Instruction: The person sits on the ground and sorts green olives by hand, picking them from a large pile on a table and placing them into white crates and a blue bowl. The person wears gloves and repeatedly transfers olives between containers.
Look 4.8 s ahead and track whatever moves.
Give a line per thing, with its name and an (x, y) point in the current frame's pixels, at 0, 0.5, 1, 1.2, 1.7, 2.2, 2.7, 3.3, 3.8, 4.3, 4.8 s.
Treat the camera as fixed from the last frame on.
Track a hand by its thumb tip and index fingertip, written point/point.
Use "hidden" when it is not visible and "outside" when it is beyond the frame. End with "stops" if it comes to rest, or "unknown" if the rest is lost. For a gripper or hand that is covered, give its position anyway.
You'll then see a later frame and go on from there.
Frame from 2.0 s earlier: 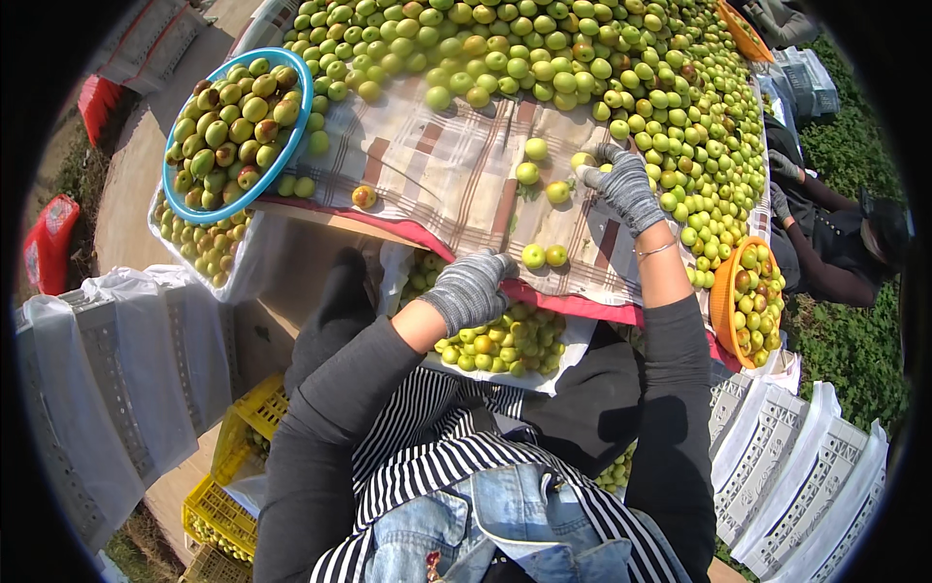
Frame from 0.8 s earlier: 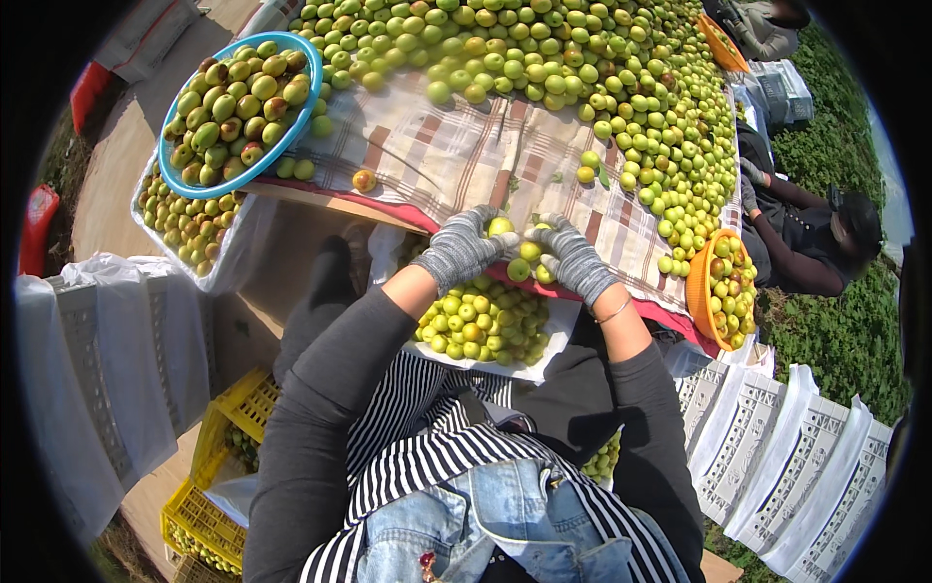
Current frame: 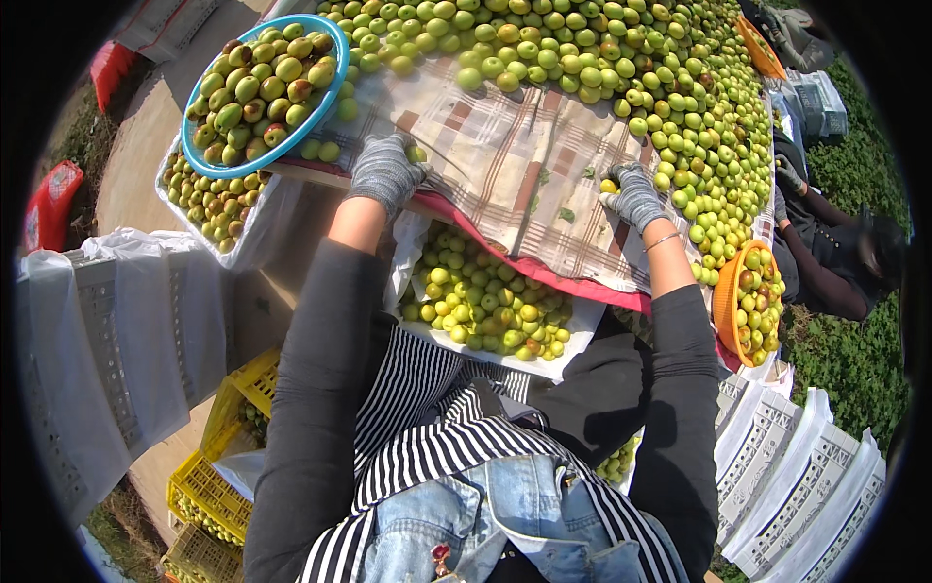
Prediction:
red-tinged olive: (417, 153) (461, 197) (444, 322) (432, 349) (369, 461) (263, 458) hidden hidden hidden hidden hidden
green olive: (609, 187) (565, 291) (550, 360) (526, 381) (444, 491) (438, 477) (460, 434) hidden hidden hidden hidden
left hand: (428, 172)/(409, 148) (470, 212)/(453, 187) (467, 282)/(467, 283) (442, 304)/(453, 301) (367, 416)/(390, 398) (238, 444)/(248, 436) (242, 426)/(239, 409) (311, 277)/(313, 264) (316, 255)/(320, 243) (424, 318)/(414, 299) (444, 334)/(444, 313)
right hand: (605, 196)/(606, 175) (548, 310)/(550, 285) (560, 306)/(543, 301) (555, 336)/(528, 318) (460, 451)/(452, 405) (461, 408)/(440, 411) (460, 401)/(457, 369) (482, 338)/(525, 303) (446, 263)/(475, 226) (487, 286)/(492, 251) (545, 293)/(563, 265)

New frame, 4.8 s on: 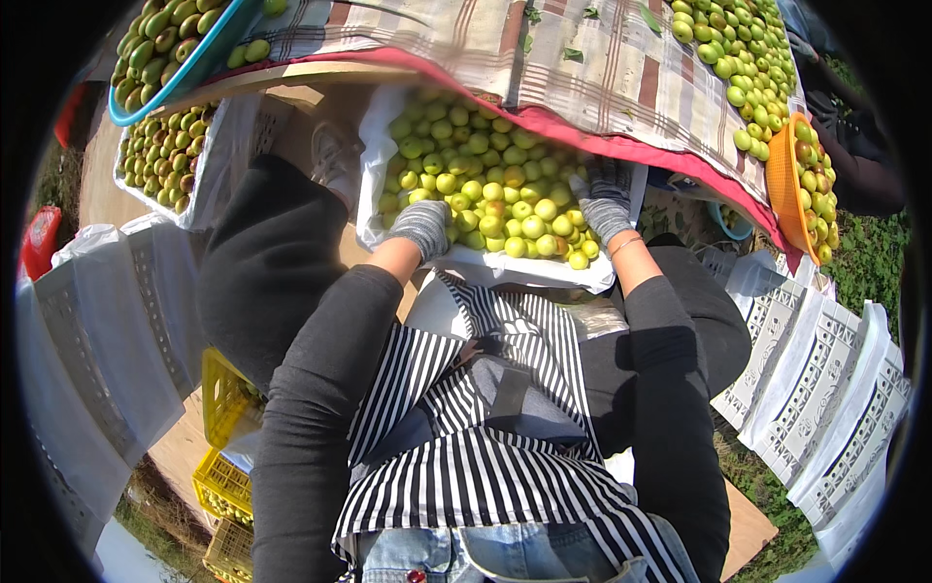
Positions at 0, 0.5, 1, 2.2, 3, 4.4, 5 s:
green olive: hidden hidden hidden (330, 157) (449, 294) (513, 55) (548, 226)
left hand: (444, 247)/(441, 222) (467, 172)/(445, 151) (477, 175)/(458, 143) (343, 134)/(349, 149) (467, 251)/(467, 246) (508, 15)/(527, 28) (530, 213)/(535, 206)
right hand: (564, 183)/(580, 148) (557, 196)/(573, 158) (536, 161)/(551, 133) (440, 220)/(443, 177) (474, 284)/(467, 232) (737, 180)/(726, 135) (565, 429)/(562, 424)

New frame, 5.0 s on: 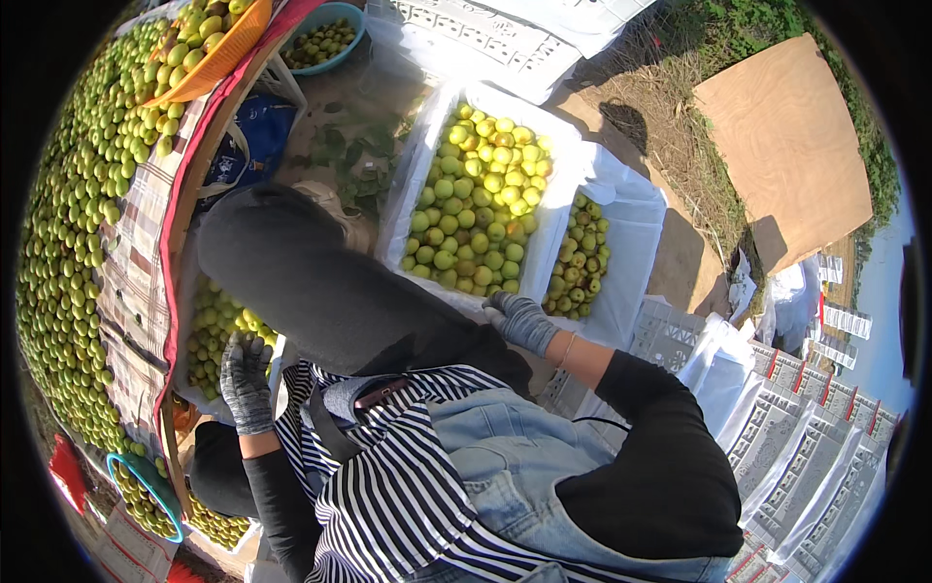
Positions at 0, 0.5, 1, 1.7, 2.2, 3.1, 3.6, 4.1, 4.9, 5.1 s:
left hand: (230, 351)/(235, 335) (266, 394)/(267, 386) (254, 387)/(261, 387) (244, 367)/(248, 360) (231, 363)/(241, 351) (258, 226)/(258, 197) (364, 249)/(363, 230) (357, 251)/(357, 230) stops
right hand: (485, 315)/(488, 311) (524, 448)/(520, 443) (499, 498)/(493, 501) (520, 393)/(518, 400) (558, 322)/(555, 322) (551, 322)/(547, 321) (566, 308)/(563, 319) (560, 261)/(567, 252) (545, 250)/(545, 248) (548, 257)/(558, 250)

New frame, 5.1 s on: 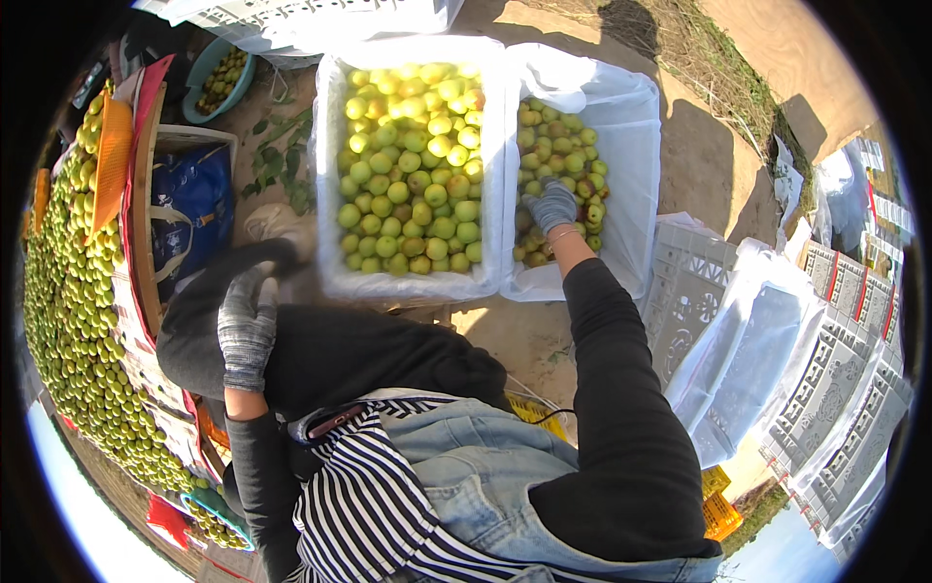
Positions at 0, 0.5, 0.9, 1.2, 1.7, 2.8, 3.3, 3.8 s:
yellow-green olive: hidden (419, 223) (242, 400) (237, 502) hidden hidden hidden hidden
left hand: (270, 283)/(267, 267) (280, 323)/(282, 286) (226, 415)/(233, 368) (233, 504)/(230, 489) (444, 534)/(449, 524) (475, 436)/(478, 443) (512, 475)/(499, 494) (410, 436)/(410, 433)
right hand: (532, 195)/(544, 182) (416, 249)/(411, 203) (274, 396)/(227, 376) (247, 373)/(221, 359) (203, 370)/(196, 364) (234, 359)/(228, 355) (244, 371)/(237, 365) (358, 342)/(354, 325)

